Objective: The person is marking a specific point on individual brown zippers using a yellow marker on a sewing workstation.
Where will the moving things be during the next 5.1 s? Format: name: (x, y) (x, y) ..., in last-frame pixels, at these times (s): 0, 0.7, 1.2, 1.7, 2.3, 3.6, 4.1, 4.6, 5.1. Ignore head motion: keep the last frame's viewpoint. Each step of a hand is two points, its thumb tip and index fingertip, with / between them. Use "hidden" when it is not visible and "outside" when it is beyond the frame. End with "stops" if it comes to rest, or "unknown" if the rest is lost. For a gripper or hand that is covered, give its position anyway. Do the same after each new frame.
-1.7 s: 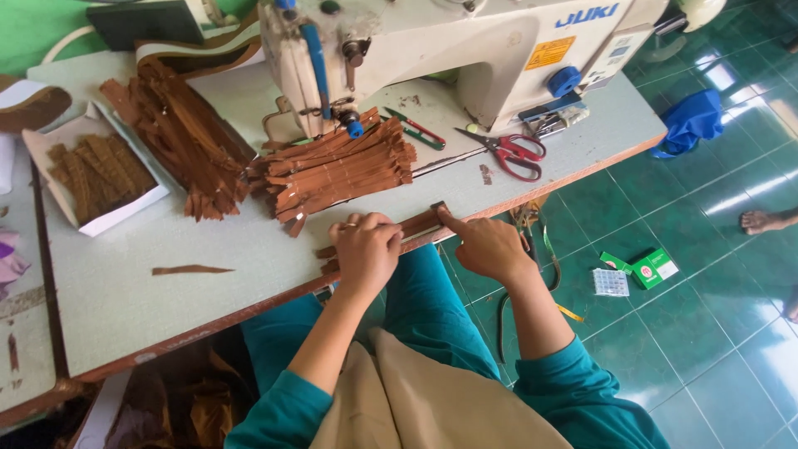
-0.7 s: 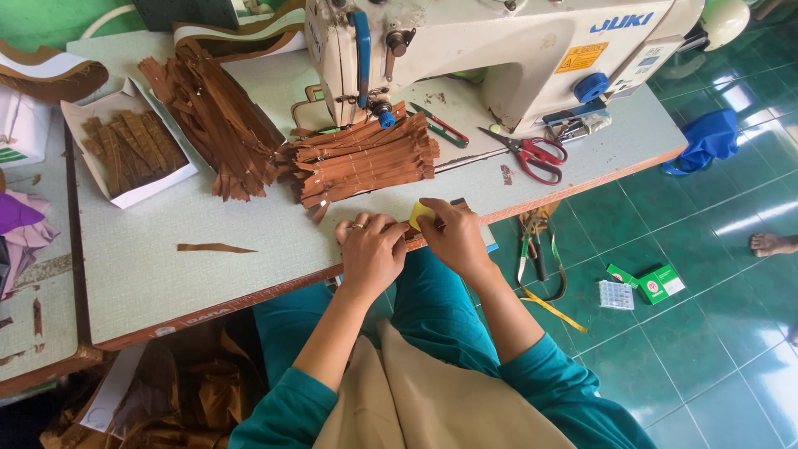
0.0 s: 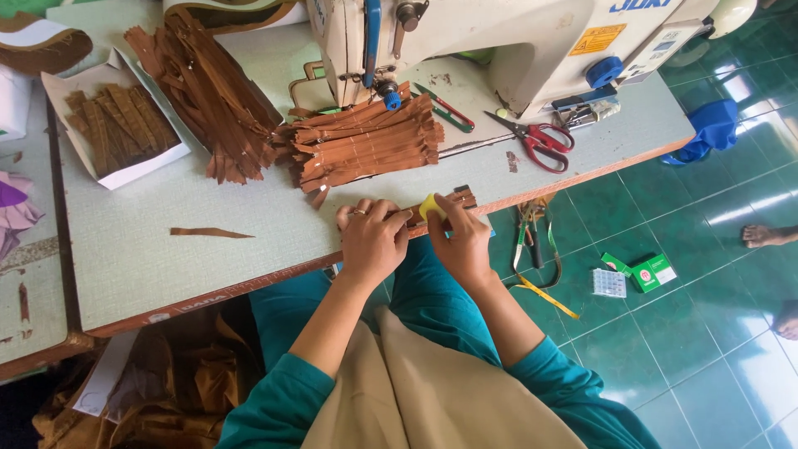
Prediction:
yellow tailor's chalk: (429, 206) (428, 220) (426, 217) (423, 215) (400, 208) (408, 217) (399, 205) (395, 208) (391, 211)
brown zipper: (411, 217) (411, 216) (403, 219) (401, 222) (397, 220) (397, 222) (393, 222) (397, 221) (386, 226)
left hand: (402, 221)/(414, 215) (402, 225)/(410, 217) (388, 229)/(398, 222) (387, 231)/(394, 224) (394, 220)/(386, 226) (394, 220)/(389, 226) (395, 223)/(387, 226) (390, 224)/(392, 224) (355, 235)/(357, 232)
right hand: (434, 213)/(436, 197) (432, 227)/(429, 210) (445, 251)/(422, 211) (429, 217)/(420, 190) (406, 211)/(402, 198) (412, 222)/(409, 206) (403, 211)/(400, 195) (430, 260)/(403, 219) (435, 253)/(404, 216)

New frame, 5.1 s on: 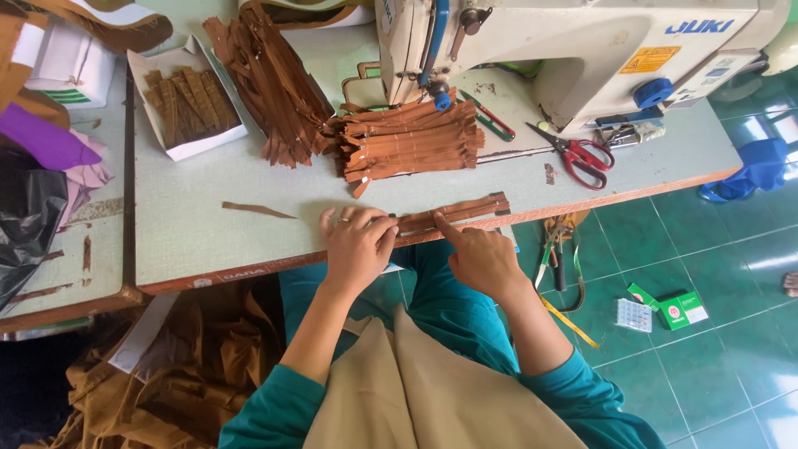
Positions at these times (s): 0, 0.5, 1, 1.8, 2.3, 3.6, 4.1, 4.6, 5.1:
yellow tailor's chalk: (429, 207) (425, 209) (407, 210) (412, 221) (417, 211) (507, 187) (532, 171) (542, 170) (536, 174)
brown zipper: (421, 222) (409, 223) (405, 229) (417, 226) (408, 226) (427, 213) (437, 212) (429, 217) (429, 217)
left hand: (391, 227)/(393, 224) (394, 225)/(393, 226) (395, 223)/(391, 223) (397, 222)/(394, 223) (400, 225)/(395, 226) (395, 216)/(394, 215) (398, 211)/(387, 189) (491, 212)/(492, 205) (486, 204)/(486, 201)
right hand: (466, 253)/(439, 214) (427, 215)/(429, 190) (411, 215)/(410, 196) (417, 227)/(419, 208) (420, 217)/(422, 200) (504, 200)/(503, 197) (503, 201)/(521, 184) (515, 191)/(528, 181) (507, 199)/(525, 186)

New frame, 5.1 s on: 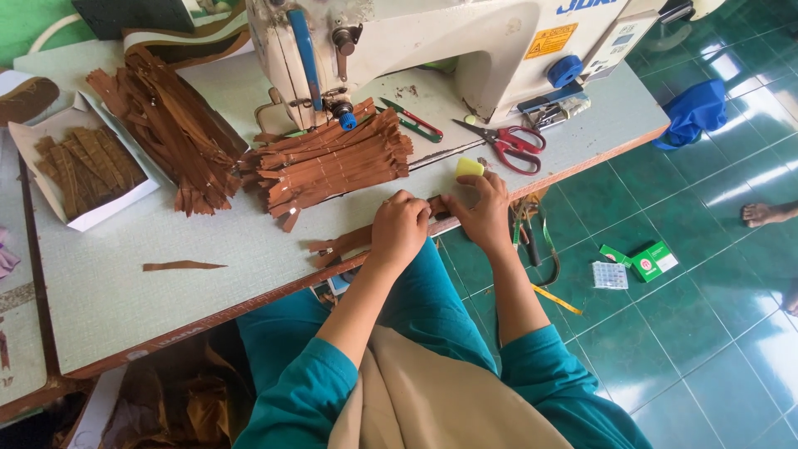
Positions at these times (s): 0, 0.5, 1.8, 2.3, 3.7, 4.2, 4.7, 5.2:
yellow tailor's chalk: (469, 170) (472, 171) (441, 207) (465, 204) (397, 218) (390, 219) (393, 212) (395, 230)
left hand: (425, 209)/(426, 206) (429, 212)/(427, 207) (429, 211)/(427, 212) (431, 211)/(428, 212) (384, 235)/(379, 232) stops
right hand: (445, 200)/(461, 183) (447, 201)/(465, 184) (445, 215)/(446, 200) (467, 223)/(442, 209) (403, 224)/(405, 207) (396, 227)/(394, 213) (399, 219)/(399, 207) (400, 239)/(402, 226)

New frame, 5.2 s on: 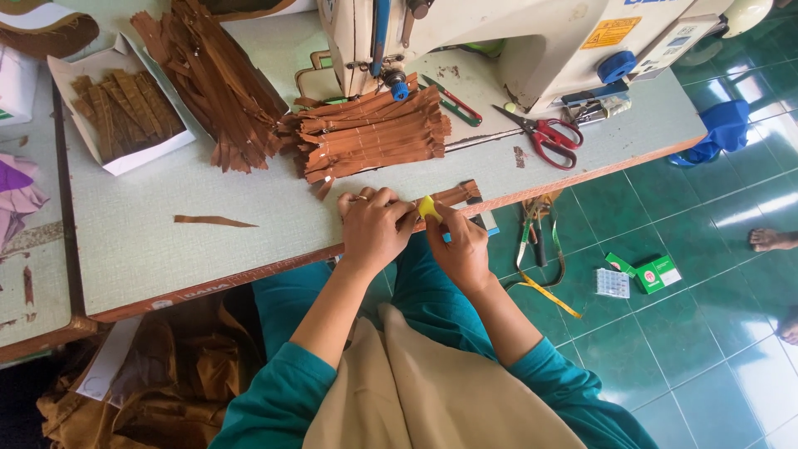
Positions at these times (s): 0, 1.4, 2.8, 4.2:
yellow tailor's chalk: (428, 208) (441, 232) (409, 212) (421, 228)
brown zipper: (415, 210) (409, 211) (401, 216) (386, 218)
left hand: (420, 209)/(413, 209) (396, 217)/(395, 213) (396, 214)/(394, 214) (361, 224)/(361, 225)
right hand: (431, 218)/(435, 205) (443, 237)/(424, 208) (416, 222)/(414, 207) (427, 235)/(410, 202)

